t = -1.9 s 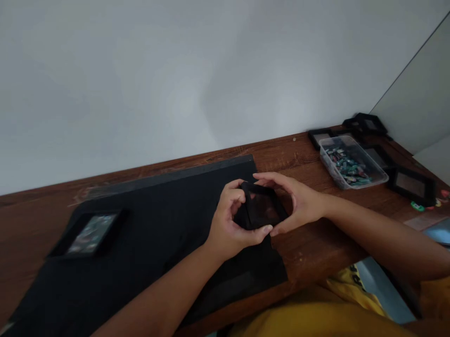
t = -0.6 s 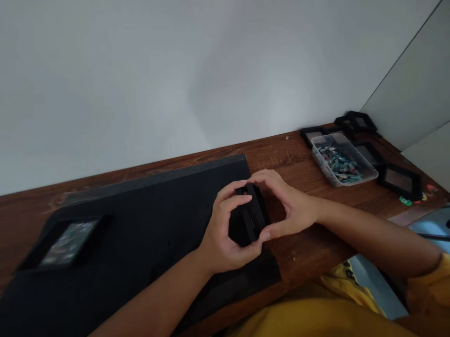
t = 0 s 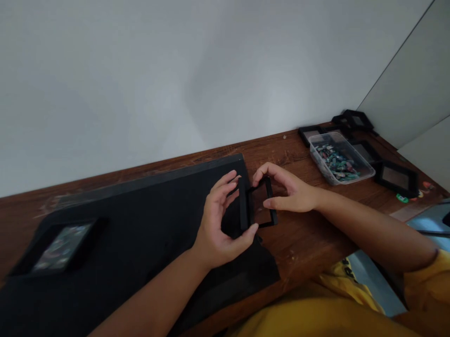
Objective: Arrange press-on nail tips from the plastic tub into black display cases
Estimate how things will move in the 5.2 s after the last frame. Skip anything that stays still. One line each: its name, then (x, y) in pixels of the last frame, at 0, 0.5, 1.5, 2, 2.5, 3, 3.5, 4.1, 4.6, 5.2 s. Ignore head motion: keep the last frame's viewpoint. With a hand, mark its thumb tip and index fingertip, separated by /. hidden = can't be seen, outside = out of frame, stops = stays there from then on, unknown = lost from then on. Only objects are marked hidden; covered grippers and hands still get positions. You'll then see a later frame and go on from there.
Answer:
black hinged display case: (253, 205) (241, 201) (259, 170) (262, 174) stops
black cloth mat: (134, 251) (134, 251) (134, 251) (134, 251) (134, 251) (134, 251) (134, 251) (150, 239) (156, 235) (158, 233)
left hand: (253, 221)/(239, 185) (232, 191)/(234, 184) (232, 194)/(218, 171) (239, 194)/(225, 174) (243, 198)/(231, 180) (256, 218)/(235, 177) (260, 226)/(255, 201) (287, 270)/(300, 262) (282, 269)/(294, 257) (252, 240)/(229, 252)
right hand: (260, 207)/(258, 185) (256, 226)/(253, 210) (260, 191)/(263, 192) (260, 200)/(261, 197) (259, 212)/(259, 212) (258, 203)/(260, 205) (262, 200)/(264, 200) (261, 191)/(263, 192) (271, 167)/(272, 169) (286, 167)/(285, 170)

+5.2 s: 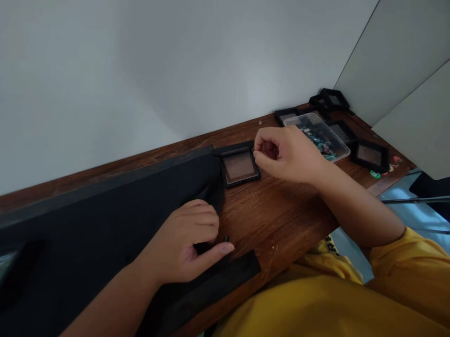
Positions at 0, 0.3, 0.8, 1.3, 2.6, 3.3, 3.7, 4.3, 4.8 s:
black cloth mat: (110, 247) (104, 253) (98, 258) stops
teal press-on nail tip: (226, 239) (226, 239) (227, 239) (227, 236) (217, 214) (213, 211) (207, 202) (224, 176) (229, 174)
grey press-on nail tip: hidden hidden hidden hidden (248, 186) (237, 179) (233, 174) (246, 164) (244, 162)
left hand: (228, 236)/(204, 253) (209, 225)/(182, 247) (227, 240)/(221, 238) (227, 233)/(221, 238) (218, 206)/(215, 216) (213, 204)/(210, 213) (206, 197)/(204, 204) (221, 173)/(219, 178) (227, 171)/(228, 174)
right hand: (260, 154)/(259, 158) (278, 192)/(278, 190) (290, 194)/(287, 194) (296, 193)/(285, 188) (253, 186)/(253, 190) (239, 180)/(241, 186) (237, 175)/(230, 182) (243, 169)/(240, 163) (248, 163)/(239, 165)

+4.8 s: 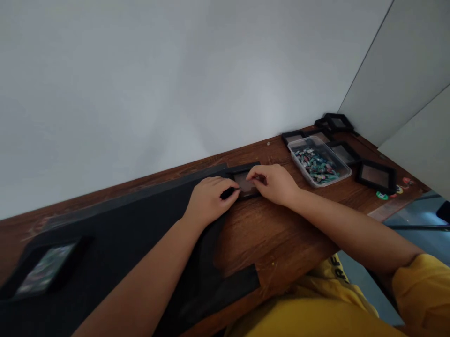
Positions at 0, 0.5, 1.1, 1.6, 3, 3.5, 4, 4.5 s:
teal press-on nail tip: (237, 190) (241, 188) (242, 187) (246, 188) (239, 190) (241, 189) (241, 189) hidden
grey press-on nail tip: (251, 179) (248, 188) (248, 185) (250, 188) (243, 191) (247, 190) (249, 188) (243, 188)
left hand: (236, 187)/(237, 189) (237, 186)/(241, 187) (238, 186)/(242, 186) (242, 188)/(246, 188) (240, 192)/(238, 187) (240, 189)/(241, 187) stops
right hand: (254, 181)/(247, 182) (257, 183)/(250, 187) (256, 187)/(247, 183) (255, 187)/(245, 186) (247, 191)/(243, 191) (249, 187)/(253, 188) (253, 187)/(251, 186) (246, 189)/(246, 187)

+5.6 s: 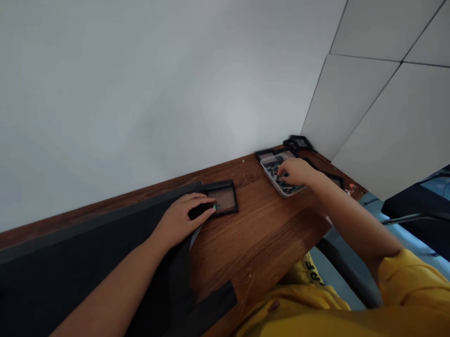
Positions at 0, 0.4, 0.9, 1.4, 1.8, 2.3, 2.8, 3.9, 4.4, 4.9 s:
dark press-on nail tip: hidden hidden (272, 174) (227, 201) (223, 205) (222, 208) (225, 204) (234, 198) (232, 201) (228, 203)
right hand: (283, 178)/(278, 176) (282, 174)/(280, 174) (275, 176)/(272, 178) (230, 201)/(225, 203) (228, 203)/(223, 204) (224, 208)/(222, 204) (226, 203)/(228, 204) (233, 199)/(234, 202) (233, 205)/(230, 201) (231, 204)/(227, 200)

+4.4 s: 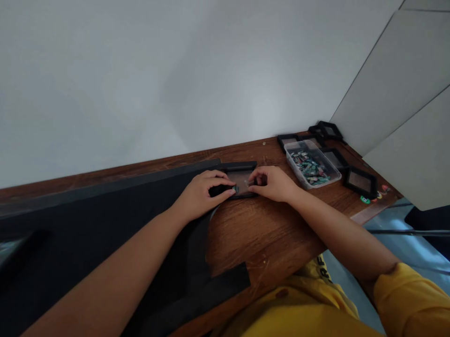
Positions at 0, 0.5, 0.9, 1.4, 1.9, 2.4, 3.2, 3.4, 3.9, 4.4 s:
dark press-on nail tip: (249, 184) (245, 185) (243, 187) stops
right hand: (250, 189)/(247, 184) (248, 187)/(243, 182) (246, 189)/(242, 186) (243, 190)/(236, 185) (245, 191)/(244, 184) (254, 172)/(257, 176) (301, 168)/(295, 162) (300, 168)/(296, 164) (305, 163)/(301, 158) (282, 167)/(283, 164)

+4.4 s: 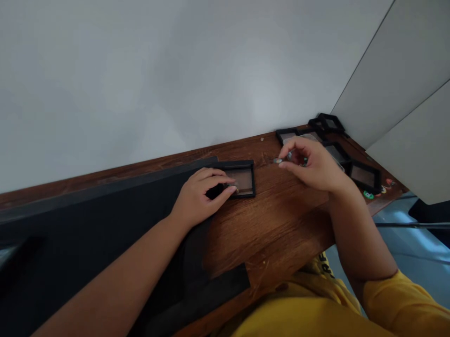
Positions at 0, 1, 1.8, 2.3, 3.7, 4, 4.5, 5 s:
pale glittery press-on nail tip: (278, 161) (245, 186) (240, 186) (243, 183) stops
right hand: (281, 164)/(282, 160) (252, 186)/(238, 178) (236, 189)/(238, 176) (245, 183)/(240, 172) (251, 172)/(248, 161) (303, 145)/(301, 144) (299, 165)/(296, 156) (299, 166)/(295, 161)

